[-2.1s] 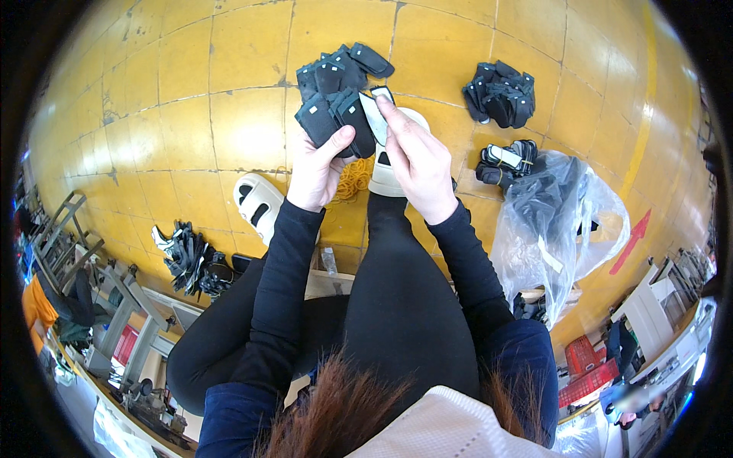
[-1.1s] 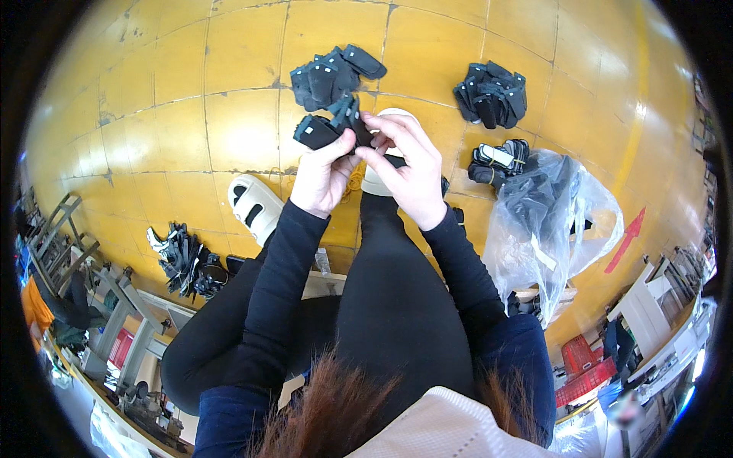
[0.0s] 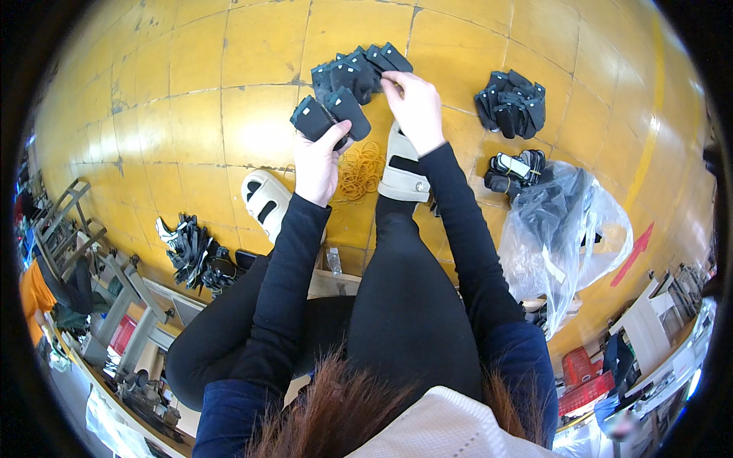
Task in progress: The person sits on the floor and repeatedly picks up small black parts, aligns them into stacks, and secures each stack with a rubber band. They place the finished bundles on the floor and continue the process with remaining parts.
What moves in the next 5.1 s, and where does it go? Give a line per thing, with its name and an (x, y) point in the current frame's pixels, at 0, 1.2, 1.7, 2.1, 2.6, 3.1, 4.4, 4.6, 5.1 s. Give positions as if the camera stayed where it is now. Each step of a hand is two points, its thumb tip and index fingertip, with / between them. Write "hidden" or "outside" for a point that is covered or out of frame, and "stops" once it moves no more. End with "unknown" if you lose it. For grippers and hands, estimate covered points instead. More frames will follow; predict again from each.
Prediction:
stack of black fabric parts: (329, 117) (337, 122) (335, 122) (312, 116) (336, 121) (335, 121) (361, 123) (364, 122) (343, 124)
black part with white backing: hidden (390, 115) (391, 118) (450, 92) (514, 110) hidden hidden hidden hidden
black part with white backing: hidden hidden hidden hidden hidden hidden (389, 117) (397, 121) (425, 81)
left hand: (343, 123)/(335, 111) (361, 123)/(346, 118) (354, 122)/(344, 116) (321, 109)/(318, 102) (346, 120)/(339, 113) (328, 110)/(350, 105) (374, 129)/(377, 116) (365, 123)/(376, 114) (334, 114)/(352, 108)
right hand: (387, 82)/(389, 77) (396, 127)/(399, 113) (398, 125)/(394, 116) (456, 100)/(454, 92) (506, 125)/(514, 117) (380, 94)/(382, 80) (389, 129)/(396, 118) (400, 121)/(404, 111) (417, 85)/(419, 63)

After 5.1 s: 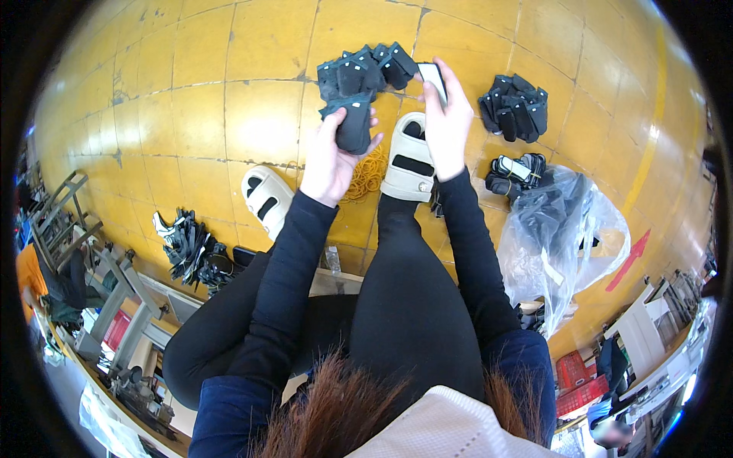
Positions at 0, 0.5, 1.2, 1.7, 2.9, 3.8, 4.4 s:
stack of black fabric parts: (349, 121) (342, 122) (344, 117) (351, 119) (368, 137) (350, 119) (347, 106)
black part with white backing: (433, 82) (399, 66) (399, 66) hidden hidden hidden hidden
black part with white backing: hidden hidden (381, 119) (424, 107) hidden hidden hidden
black part with white backing: hidden hidden hidden hidden (416, 139) (428, 131) (396, 68)
left hand: (341, 111)/(359, 106) (332, 109)/(350, 103) (363, 120)/(360, 109) (346, 113)/(362, 100) (406, 148)/(405, 133) (366, 116)/(357, 106) (331, 102)/(355, 94)
right hand: (425, 87)/(427, 65) (401, 94)/(402, 82) (384, 133)/(393, 106) (433, 112)/(434, 100) (420, 154)/(424, 146) (438, 124)/(440, 127) (403, 65)/(403, 43)

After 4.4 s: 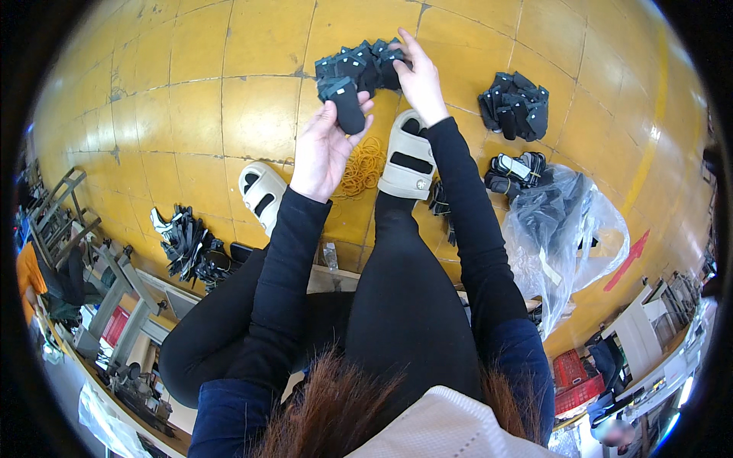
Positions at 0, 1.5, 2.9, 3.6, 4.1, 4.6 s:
stack of black fabric parts: (342, 103) (388, 114) (382, 112) (380, 105) (378, 126) (304, 110)
black part with white backing: hidden hidden hidden hidden (400, 119) (436, 64)
left hand: (326, 99)/(350, 91) (383, 127)/(378, 120) (365, 116)/(376, 101) (378, 121)/(375, 99) (366, 118)/(372, 113) (300, 105)/(309, 102)
right hand: (400, 60)/(400, 38) (397, 129)/(398, 124) (390, 125)/(402, 97) (389, 131)/(391, 97) (415, 116)/(401, 104) (442, 66)/(434, 61)

